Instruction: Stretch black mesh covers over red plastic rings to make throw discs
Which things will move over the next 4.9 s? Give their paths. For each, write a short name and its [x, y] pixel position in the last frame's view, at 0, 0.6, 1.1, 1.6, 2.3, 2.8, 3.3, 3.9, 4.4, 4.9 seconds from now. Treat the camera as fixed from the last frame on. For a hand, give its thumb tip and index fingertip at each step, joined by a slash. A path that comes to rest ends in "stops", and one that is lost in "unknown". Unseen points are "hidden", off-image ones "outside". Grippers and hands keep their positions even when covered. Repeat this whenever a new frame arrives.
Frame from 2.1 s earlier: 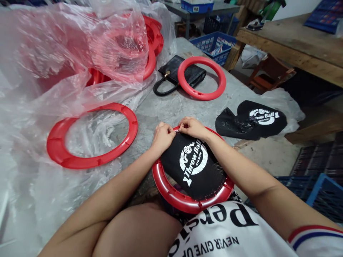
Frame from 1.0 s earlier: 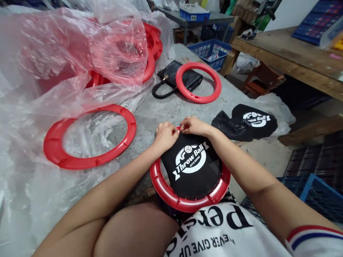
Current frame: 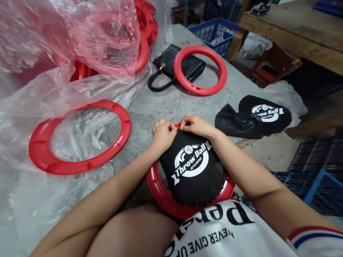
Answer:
red plastic ring: [191, 171] [191, 171] [193, 173] [193, 174] [192, 174] [192, 175] [192, 174] [198, 176] stops
right hand: [181, 128]/[182, 130] [182, 127]/[182, 129] [191, 131]/[188, 129] [184, 133]/[183, 132] [184, 131]/[184, 132] [184, 130]/[185, 132] [184, 129]/[185, 131] [183, 128]/[183, 129] stops

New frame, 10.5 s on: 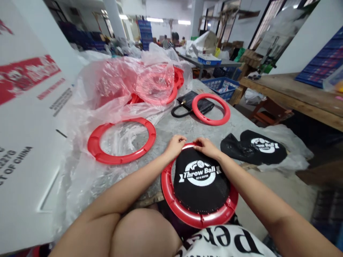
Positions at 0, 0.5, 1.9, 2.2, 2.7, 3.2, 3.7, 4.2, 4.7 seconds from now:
left hand: [183, 142]/[187, 141] [184, 151]/[184, 150] [186, 148]/[187, 150] [185, 148]/[187, 150] [183, 149]/[186, 149] [190, 152]/[189, 152] [192, 148]/[190, 147] [190, 145]/[190, 147] [190, 144]/[189, 146]
right hand: [194, 148]/[193, 144] [197, 147]/[196, 144] [192, 148]/[192, 149] [192, 146]/[191, 149] [197, 150]/[196, 148] [205, 150]/[204, 149] [205, 151]/[204, 149] [203, 146]/[202, 142] [195, 145]/[195, 146]

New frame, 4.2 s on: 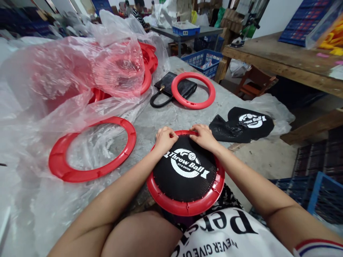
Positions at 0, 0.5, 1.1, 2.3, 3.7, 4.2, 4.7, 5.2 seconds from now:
red plastic ring: [186, 173] [186, 173] [186, 173] [189, 180] stops
black Throw Ball mesh cover: [185, 166] [186, 167] [186, 167] [188, 173] stops
left hand: [176, 136]/[176, 139] [175, 136]/[175, 138] [175, 135]/[175, 138] [174, 144]/[174, 146] [172, 141]/[172, 144] stops
right hand: [190, 135]/[188, 130] [182, 135]/[182, 136] [182, 133]/[182, 136] [186, 137]/[186, 139] [178, 140]/[179, 142] stops

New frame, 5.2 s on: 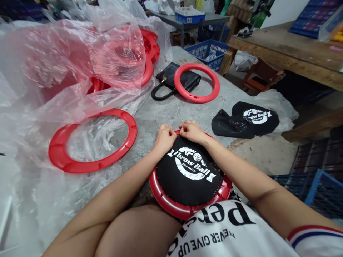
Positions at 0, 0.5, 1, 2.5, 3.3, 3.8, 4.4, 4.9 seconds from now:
left hand: [173, 134]/[174, 137] [174, 135]/[175, 137] [173, 134]/[175, 136] [169, 142]/[171, 144] [180, 138]/[179, 139] [177, 135]/[178, 138] stops
right hand: [181, 132]/[180, 134] [181, 130]/[181, 132] [180, 134]/[181, 136] [180, 136]/[179, 136] [191, 136]/[189, 136] [182, 135]/[183, 136] [183, 132]/[183, 135] [183, 131]/[183, 135]

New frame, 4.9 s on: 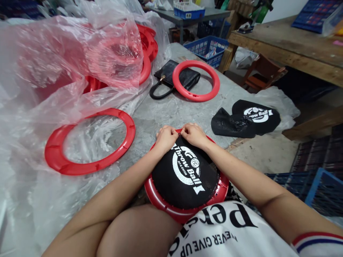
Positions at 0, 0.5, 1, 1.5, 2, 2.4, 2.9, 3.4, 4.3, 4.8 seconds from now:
black Throw Ball mesh cover: [185, 169] [186, 170] [186, 170] [187, 170] [186, 169] [186, 168] [190, 172] stops
left hand: [174, 134]/[176, 137] [177, 142]/[173, 143] [173, 141]/[170, 142] [168, 138]/[169, 140] [166, 137]/[166, 139] [166, 137]/[167, 139] [177, 145]/[172, 147] [175, 141]/[174, 144] [173, 140]/[173, 142] [172, 138]/[172, 141]
right hand: [182, 131]/[182, 135] [184, 133]/[182, 133] [179, 135]/[174, 134] [177, 136]/[176, 138] [175, 134]/[176, 137] [176, 133]/[176, 136] [185, 135]/[185, 138] [180, 137]/[180, 138] stops

